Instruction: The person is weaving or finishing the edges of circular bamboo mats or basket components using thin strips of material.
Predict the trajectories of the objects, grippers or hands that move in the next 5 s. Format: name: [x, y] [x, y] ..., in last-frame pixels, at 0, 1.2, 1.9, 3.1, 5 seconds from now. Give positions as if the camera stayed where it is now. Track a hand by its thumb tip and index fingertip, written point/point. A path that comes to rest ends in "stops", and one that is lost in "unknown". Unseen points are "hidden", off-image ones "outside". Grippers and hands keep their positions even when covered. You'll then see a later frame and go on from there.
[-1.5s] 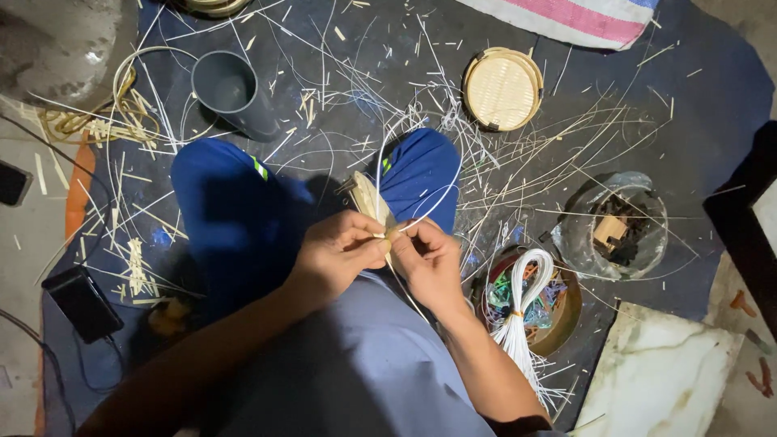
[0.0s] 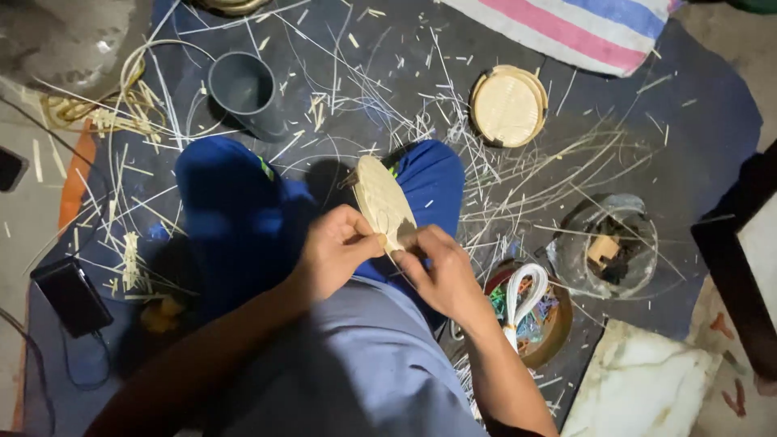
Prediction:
round woven bamboo tray: [384, 204] [379, 199] [384, 202] [394, 217] hidden
long white binding strip: [395, 252] [401, 260] [382, 249] [396, 289] hidden
left hand: [381, 240]/[373, 234] [374, 233]/[361, 228] [370, 227]/[361, 221] [385, 236]/[378, 211] unknown
right hand: [400, 256]/[407, 246] [414, 292]/[418, 252] [386, 267]/[392, 261] [404, 251]/[383, 226] unknown

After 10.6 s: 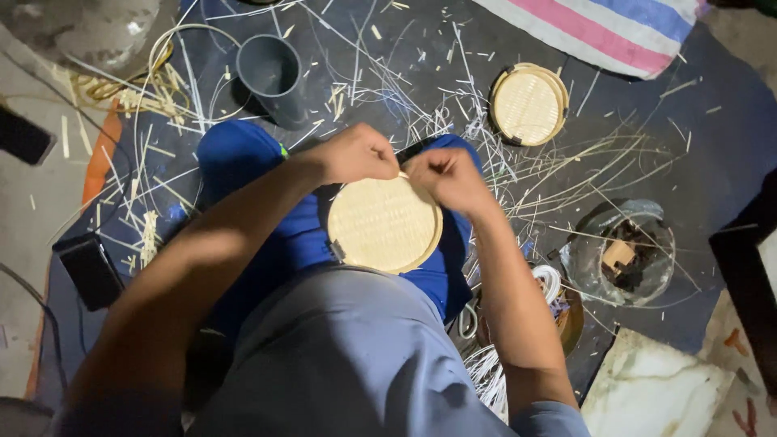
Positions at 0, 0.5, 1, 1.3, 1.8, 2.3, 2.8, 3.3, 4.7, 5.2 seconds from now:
round woven bamboo tray: [385, 223] [379, 217] [382, 259] [384, 251] [389, 240] [399, 244] [397, 248] [402, 248] [380, 194] [304, 116]
long white binding strip: [403, 171] [420, 146] [469, 286] [534, 295] [488, 253] [460, 237] [460, 240] [442, 238] [410, 247] [446, 194]
left hand: [393, 172]/[393, 173] [388, 170]/[388, 161] [390, 235]/[396, 225] [391, 227]/[396, 216] [399, 213]/[401, 203] [407, 224]/[409, 210] [408, 226]/[412, 212] [410, 228]/[411, 214] [363, 156]/[366, 141] [236, 60]/[235, 45]
right hand: [412, 170]/[406, 170] [461, 144]/[458, 136] outside [590, 167]/[599, 153] [585, 197]/[581, 195] [469, 182]/[465, 177] [450, 189]/[455, 181] [440, 193]/[442, 183] [489, 272]/[483, 259] unknown

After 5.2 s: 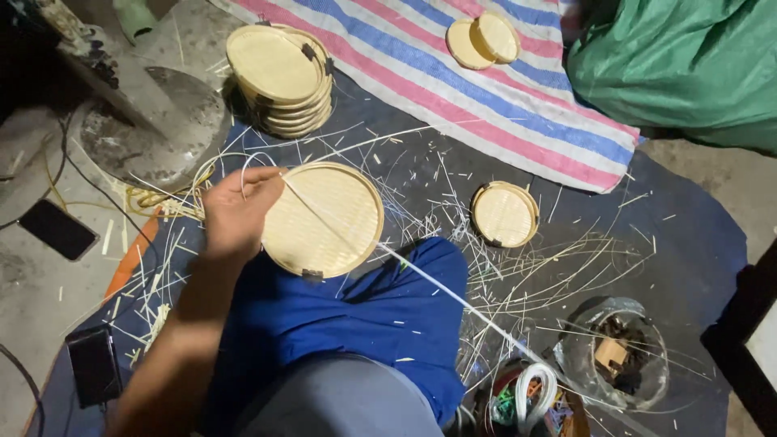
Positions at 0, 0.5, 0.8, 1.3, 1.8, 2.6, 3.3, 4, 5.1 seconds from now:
round woven bamboo tray: [322, 220] [358, 254] [414, 309] [414, 313] [412, 310] [412, 306] [365, 229] [405, 327] [393, 315]
long white binding strip: [437, 284] [437, 328] [490, 340] [483, 336] [462, 340] [470, 304] [490, 315] [453, 348] [428, 269]
left hand: [277, 180]/[277, 170] [336, 221]/[340, 212] [413, 304]/[418, 288] [414, 308]/[418, 294] [418, 310]/[422, 296] [410, 279]/[410, 267] [341, 185]/[342, 181] [423, 313]/[432, 251] [405, 266]/[405, 262]

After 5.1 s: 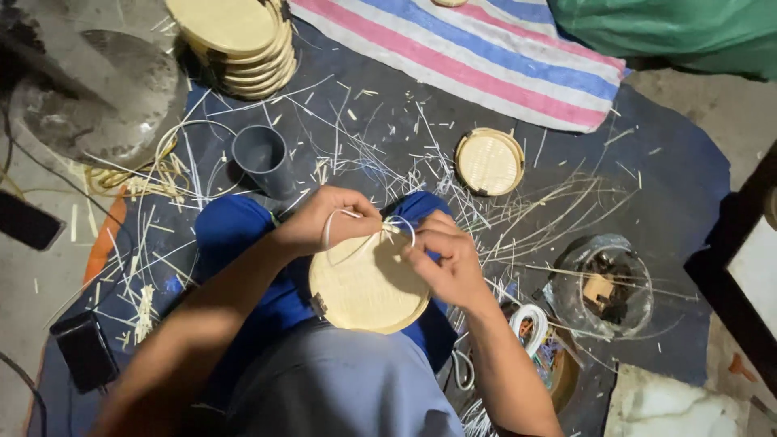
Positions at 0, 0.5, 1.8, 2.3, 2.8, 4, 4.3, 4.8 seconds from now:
round woven bamboo tray: [370, 279] [370, 280] [367, 276] [368, 275] [373, 278] [384, 286] [387, 290] [386, 281]
long white binding strip: [401, 227] [409, 220] [456, 258] [430, 243] [437, 262] [519, 226] [429, 253] [420, 226]
left hand: [377, 227]/[377, 223] [384, 229]/[382, 227] [378, 221]/[386, 217] [379, 221]/[384, 214] [384, 229]/[391, 220] [392, 250]/[399, 239] [397, 254]/[403, 246] [383, 243]/[390, 236]
right hand: [407, 251]/[414, 254] [398, 235]/[399, 232] [382, 257]/[378, 239] [394, 300]/[385, 295] [399, 237]/[395, 220] [726, 215]/[714, 229] [437, 230]/[434, 217] [442, 226]/[443, 223]

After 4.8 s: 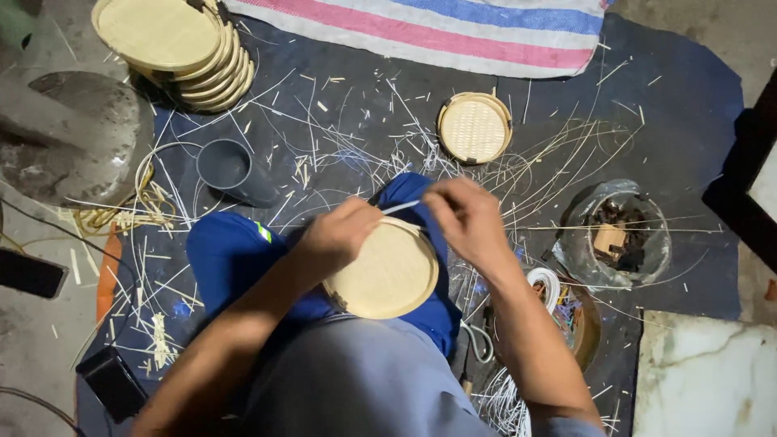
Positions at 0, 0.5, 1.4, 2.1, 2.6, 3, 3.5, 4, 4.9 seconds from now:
round woven bamboo tray: [381, 267] [371, 261] [367, 262] stops
long white binding strip: [407, 205] [448, 197] [375, 214] [410, 193] [408, 194] [405, 194] [408, 200] [369, 209] [422, 205]
left hand: [373, 229]/[378, 221] [359, 220]/[365, 214] [351, 223]/[364, 218] [349, 224]/[361, 216] [351, 227]/[364, 218] [351, 226]/[364, 216] [353, 226]/[364, 216] [349, 223]/[362, 218] [354, 220]/[358, 212]
right hand: [428, 202]/[430, 199] [402, 226]/[398, 221] [387, 221]/[392, 214] [377, 222]/[366, 223] [374, 220]/[362, 225] [374, 222]/[362, 221] [371, 221]/[361, 224] [382, 212]/[388, 204] [369, 227]/[369, 244]

